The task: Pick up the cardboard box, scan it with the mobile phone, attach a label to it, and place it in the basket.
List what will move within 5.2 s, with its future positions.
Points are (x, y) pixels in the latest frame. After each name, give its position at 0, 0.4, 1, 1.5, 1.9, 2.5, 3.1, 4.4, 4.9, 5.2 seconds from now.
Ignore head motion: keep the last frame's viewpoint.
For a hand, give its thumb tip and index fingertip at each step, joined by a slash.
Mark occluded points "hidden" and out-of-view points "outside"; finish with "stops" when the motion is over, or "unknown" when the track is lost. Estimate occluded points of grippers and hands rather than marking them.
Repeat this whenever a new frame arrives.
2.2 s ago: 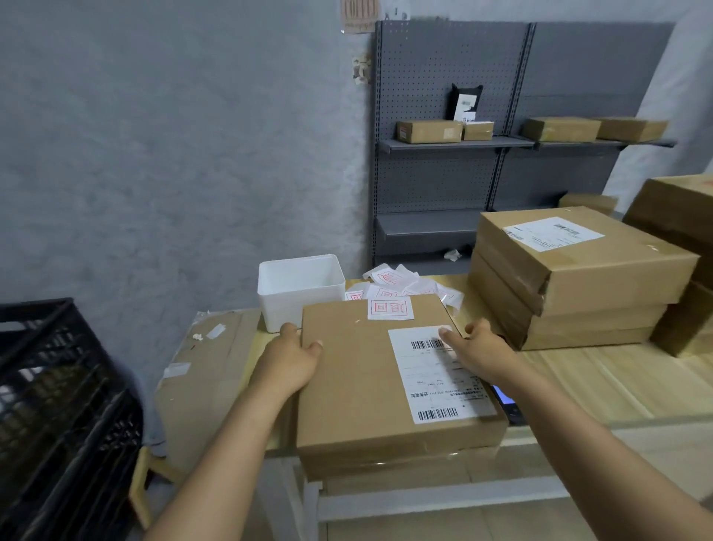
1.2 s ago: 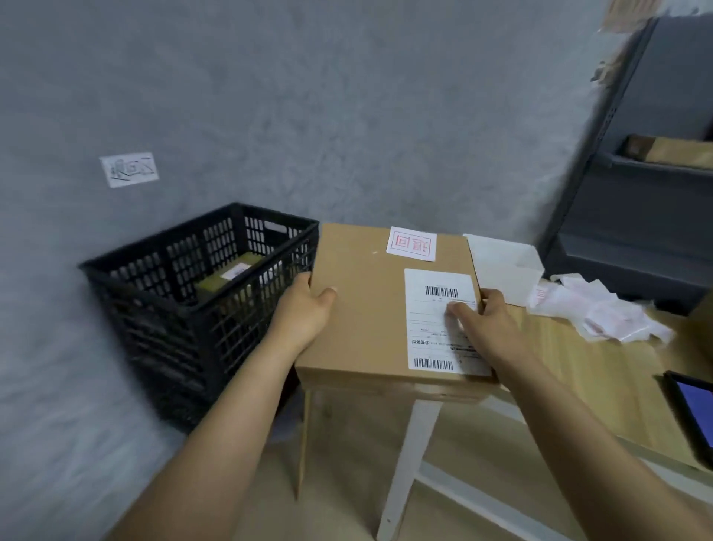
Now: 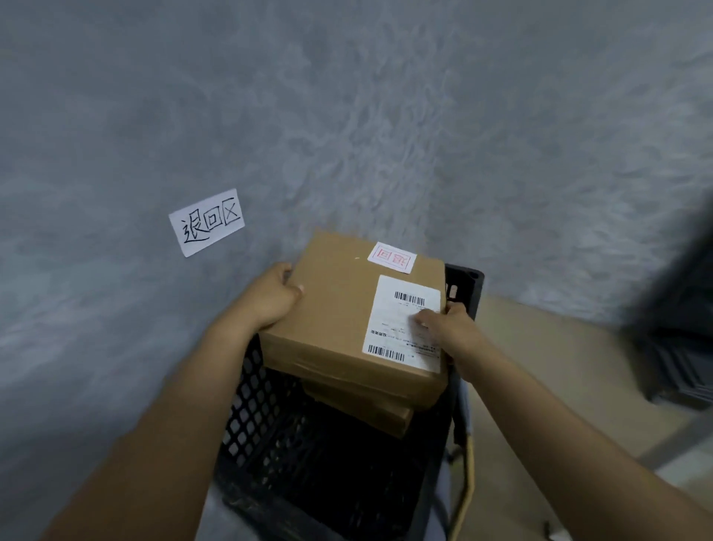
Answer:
cardboard box with shipping label and red sticker: (359, 312) (373, 333) (369, 339) (379, 323) stops
left hand: (301, 283)/(297, 269) (346, 322)/(335, 295) (341, 334)/(332, 303) (436, 286)/(450, 261) outside unknown
right hand: (413, 312)/(435, 310) (409, 332)/(434, 335) (393, 350)/(425, 337) (474, 306)/(477, 279) outside unknown

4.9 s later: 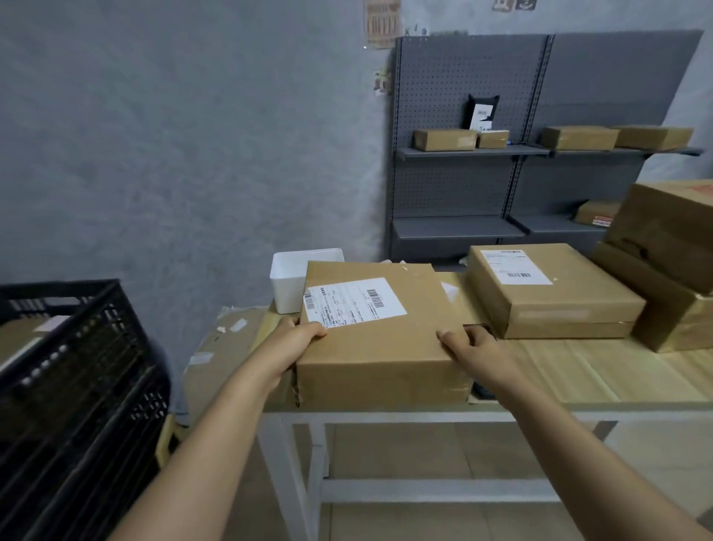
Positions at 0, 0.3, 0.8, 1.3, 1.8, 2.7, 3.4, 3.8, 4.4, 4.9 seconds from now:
cardboard box with slanted shipping label: (381, 329) (374, 347) (370, 351) (367, 353) (374, 351) (377, 352) (376, 350) (375, 351) (373, 358) (373, 358)
black mobile phone scanner: (481, 357) (481, 357) (480, 357) (480, 358) (461, 311) (462, 338) (488, 371) (474, 361) stops
left hand: (324, 326)/(309, 321) (315, 346)/(304, 343) (305, 317)/(299, 317) (296, 326)/(296, 326) (325, 333)/(293, 335) (335, 348)/(300, 340) (322, 340)/(291, 333) (321, 343)/(291, 335) (323, 291)/(315, 282) (363, 265)/(367, 269)
right hand: (442, 327)/(453, 335) (430, 345)/(442, 356) (469, 355)/(497, 343) (458, 364)/(497, 350) (440, 319)/(479, 304) (453, 370)/(454, 310) (469, 378)/(503, 368) (456, 365)/(494, 357) (448, 300)/(459, 288) (389, 277)/(392, 271)

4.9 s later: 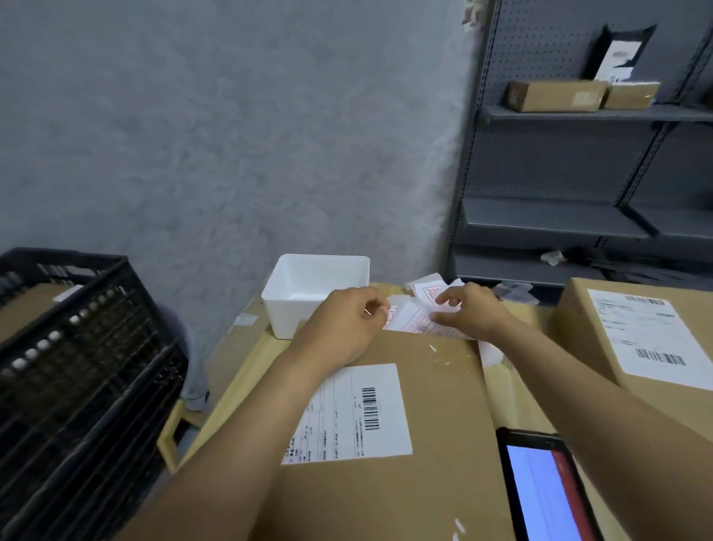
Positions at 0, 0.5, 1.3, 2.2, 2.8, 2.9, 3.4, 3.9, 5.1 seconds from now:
white sticker with red characters: hidden (423, 319) (422, 303) (427, 281) (402, 307) (397, 311) (382, 347) (381, 347) (378, 352)
translucent sticker backing paper: hidden hidden hidden (317, 244) (305, 270) (303, 275) (294, 297) stops
left hand: (384, 305)/(392, 310) (367, 296)/(376, 302) (406, 253)/(404, 283) (296, 231)/(300, 247) (380, 257)/(371, 284) (379, 292)/(367, 294) (352, 337)/(349, 317) (353, 337)/(352, 316) (330, 342)/(341, 328)
right hand: (429, 313)/(437, 301) (404, 323)/(412, 309) (415, 285)/(416, 266) (437, 260)/(444, 260) (412, 297)/(430, 281) (406, 302)/(423, 286) (384, 331)/(396, 313) (385, 328)/(392, 310) (415, 354)/(422, 338)

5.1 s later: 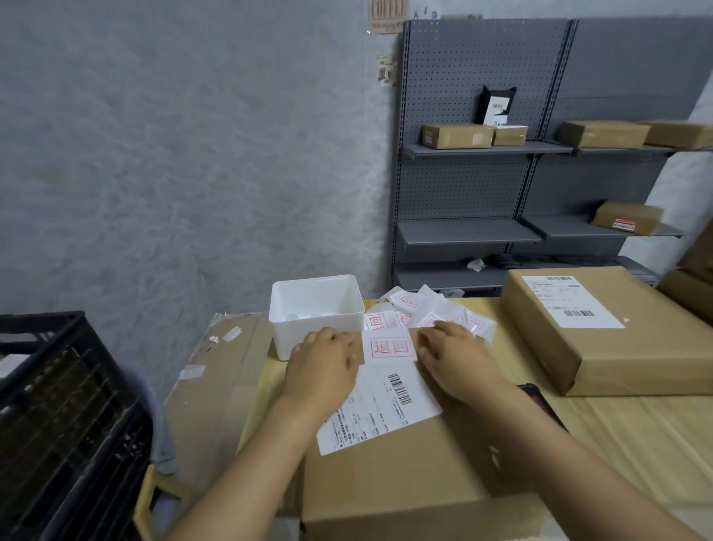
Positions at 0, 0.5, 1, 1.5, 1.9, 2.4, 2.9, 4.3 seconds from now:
cardboard box with slanted shipping label: (412, 435) (418, 433) (380, 462) (63, 515) outside outside outside hidden
white sticker with red characters: (390, 347) (390, 347) (351, 367) (41, 398) outside outside outside hidden
left hand: (351, 344)/(353, 333) (311, 380)/(309, 373) (258, 445)/(268, 444) outside outside outside outside (252, 520)/(287, 480)
right hand: (420, 342)/(419, 331) (467, 390)/(488, 372) (446, 422)/(462, 396) (147, 447)/(185, 406) outside outside outside/(13, 364) outside/(373, 536)

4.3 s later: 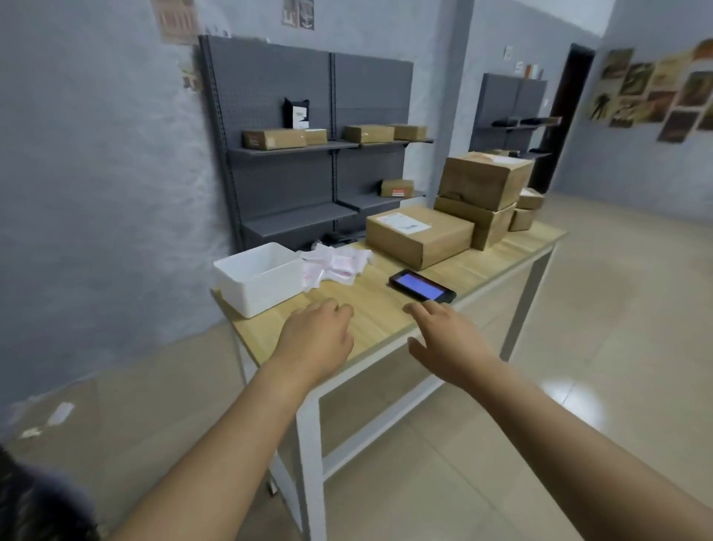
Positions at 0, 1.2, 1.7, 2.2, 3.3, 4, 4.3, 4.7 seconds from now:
flat cardboard box with corner shipping label: (420, 234) (420, 235) (415, 239) (407, 221) (355, 302) stops
black mobile phone scanner: (422, 287) (422, 287) (422, 287) (422, 287) (422, 287) (420, 288) (419, 290) (407, 248)
left hand: (349, 324)/(349, 310) (409, 233)/(393, 231) (410, 234)/(396, 245) (407, 222)/(389, 226) (345, 310)/(310, 323) (328, 312)/(285, 320) (328, 313)/(290, 321) (331, 310)/(293, 328)
right hand: (404, 332)/(402, 299) (462, 225)/(463, 214) (449, 222)/(454, 220) (445, 208)/(450, 197) (398, 283)/(397, 268) (411, 295)/(422, 277) (410, 295)/(422, 279) (395, 252)/(410, 247)

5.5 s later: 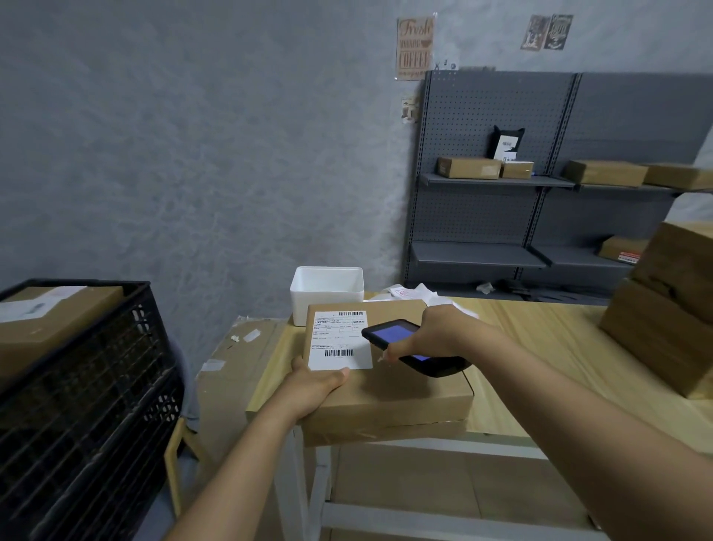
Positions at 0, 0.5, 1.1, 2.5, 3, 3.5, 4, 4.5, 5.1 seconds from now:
black mobile phone scanner: (412, 346) (420, 346) (420, 358) (517, 406) (517, 406) (517, 406) (517, 406) (517, 406) hidden
white sticker with red characters: hidden hidden hidden hidden hidden (438, 311) (447, 312) (434, 278) (308, 241)
left hand: (345, 365)/(303, 358) (346, 367)/(304, 355) (346, 367)/(304, 356) (332, 339)/(316, 344) (378, 286)/(379, 281) (411, 288)/(412, 290) (427, 284)/(426, 286) (439, 263)/(434, 265) (297, 234)/(301, 236)
right hand: (380, 354)/(420, 340) (384, 352)/(425, 337) (388, 363)/(427, 350) (457, 333)/(454, 339) (454, 313)/(459, 306) (449, 318)/(458, 315) (456, 307)/(455, 301) (439, 266)/(437, 260) (383, 255)/(382, 254)

